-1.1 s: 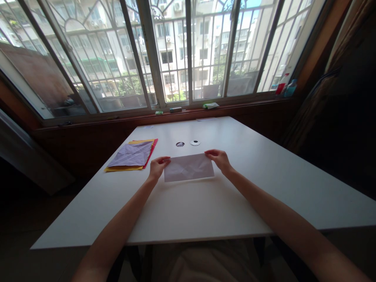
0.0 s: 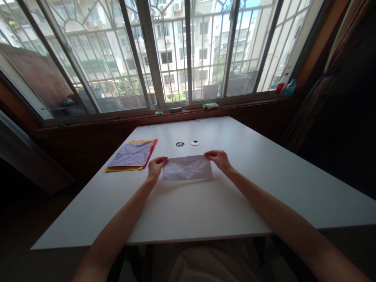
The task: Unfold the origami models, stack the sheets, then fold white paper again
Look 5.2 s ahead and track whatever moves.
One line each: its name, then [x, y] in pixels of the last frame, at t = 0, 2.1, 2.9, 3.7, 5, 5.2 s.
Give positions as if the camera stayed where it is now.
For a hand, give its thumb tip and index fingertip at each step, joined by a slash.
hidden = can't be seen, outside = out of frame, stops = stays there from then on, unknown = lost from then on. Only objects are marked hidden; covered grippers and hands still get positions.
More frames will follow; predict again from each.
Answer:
left hand: [169, 160]/[167, 158] [179, 170]/[183, 172] [190, 174]/[190, 166] [178, 175]/[171, 167] [172, 170]/[168, 170] [173, 174]/[169, 175]
right hand: [205, 156]/[203, 155] [199, 167]/[195, 171] [191, 172]/[188, 164] [197, 174]/[201, 163] [197, 171]/[200, 161] [196, 171]/[199, 161]

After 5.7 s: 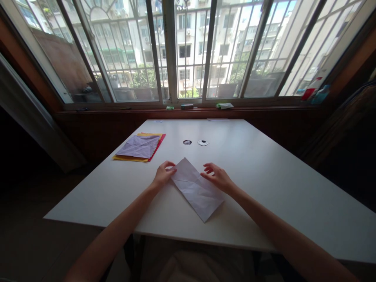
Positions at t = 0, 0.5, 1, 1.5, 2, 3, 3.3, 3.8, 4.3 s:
white paper sheet: [197, 189] [205, 169] [212, 163] [214, 169] [214, 153] [221, 148] [224, 149] [221, 154] [202, 167]
left hand: [176, 169]/[175, 166] [198, 144]/[195, 139] [210, 136]/[207, 137] [214, 139]/[209, 137] [215, 141]/[214, 142] [213, 153]/[222, 148] [214, 154]/[227, 152] [214, 143]/[216, 140] [206, 136]/[204, 139]
right hand: [201, 173]/[202, 168] [205, 144]/[209, 144] [214, 136]/[215, 138] [216, 140]/[217, 141] [226, 136]/[225, 139] [231, 149]/[229, 150] [233, 157]/[229, 156] [229, 137]/[227, 141] [226, 139]/[227, 141]

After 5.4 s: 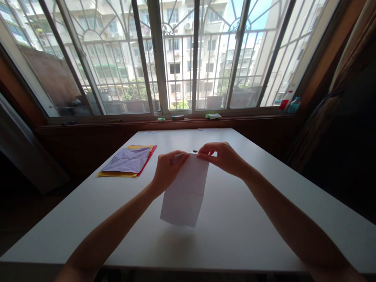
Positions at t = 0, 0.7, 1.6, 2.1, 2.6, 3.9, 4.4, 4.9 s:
white paper sheet: [185, 190] [184, 188] [181, 189] [209, 180] [207, 184] [189, 172] [185, 176] [185, 193]
left hand: [189, 155]/[189, 157] [183, 149]/[183, 151] [179, 148]/[178, 148] [191, 166]/[187, 168] [191, 168]/[187, 174] [178, 166]/[175, 168] [188, 159]/[179, 170] [194, 159]/[192, 166]
right hand: [198, 155]/[199, 157] [199, 157]/[200, 159] [200, 152]/[202, 154] [201, 147]/[201, 146] [196, 155]/[198, 154] [204, 161]/[201, 164] [203, 152]/[204, 154] [199, 161]/[201, 165]

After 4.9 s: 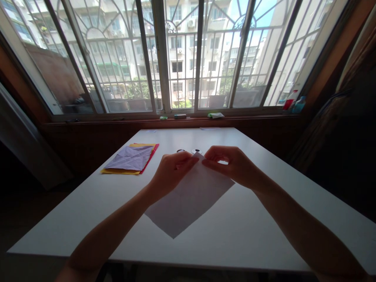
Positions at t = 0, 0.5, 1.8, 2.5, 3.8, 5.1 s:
white paper sheet: [188, 194] [191, 194] [194, 194] [189, 196] [196, 181] [196, 192]
left hand: [198, 160]/[195, 167] [197, 163]/[196, 169] [189, 160]/[189, 151] [187, 156]/[187, 154] [194, 167]/[190, 167] [182, 148]/[182, 158]
right hand: [203, 162]/[205, 166] [205, 165]/[205, 169] [209, 162]/[208, 159] [210, 159]/[209, 158] [210, 143]/[208, 144] [217, 148]/[215, 150]

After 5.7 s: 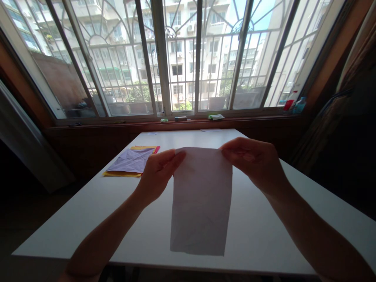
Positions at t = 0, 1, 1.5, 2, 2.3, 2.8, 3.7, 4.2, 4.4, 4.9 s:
white paper sheet: [201, 200] [206, 184] [203, 177] [209, 201] [218, 214] [208, 207] [205, 201] [210, 187] [210, 186] [210, 190]
left hand: [185, 154]/[182, 166] [198, 166]/[195, 170] [195, 171]/[189, 178] [188, 182]/[192, 181] [187, 188]/[191, 191] [186, 185]/[187, 196] [195, 188]/[195, 187] [198, 168]/[194, 168] [198, 169]/[194, 172] [190, 169]/[191, 177]
right hand: [222, 152]/[221, 155] [212, 152]/[213, 159] [206, 168]/[203, 172] [219, 179]/[215, 179] [226, 185]/[224, 188] [213, 194]/[216, 187] [214, 181]/[213, 188] [228, 170]/[227, 176] [228, 170]/[229, 177] [226, 167]/[229, 176]

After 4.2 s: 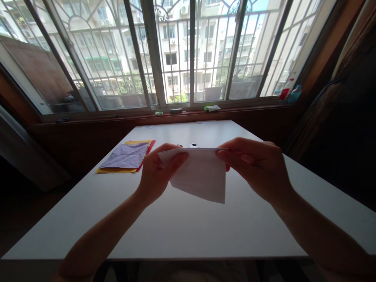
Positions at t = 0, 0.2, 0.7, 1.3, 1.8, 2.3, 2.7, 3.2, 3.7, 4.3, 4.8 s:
white paper sheet: [199, 173] [199, 173] [198, 177] [205, 188] [192, 166] [192, 164] [192, 164] [188, 175] [191, 165] [187, 149] [189, 145]
left hand: [186, 154]/[183, 155] [185, 155]/[182, 159] [176, 154]/[179, 164] [201, 173]/[195, 180] [181, 151]/[180, 157] [177, 154]/[174, 163] [178, 158]/[176, 166] [180, 149]/[180, 158] [177, 146]/[178, 150] [201, 165]/[207, 171] [200, 167]/[206, 170]
right hand: [218, 153]/[217, 160] [218, 153]/[219, 161] [216, 151]/[219, 161] [199, 160]/[202, 166] [211, 152]/[211, 142] [216, 157]/[218, 142] [217, 154]/[225, 152] [204, 157]/[215, 158] [211, 145]/[220, 148] [215, 139]/[224, 146] [217, 136]/[224, 142]

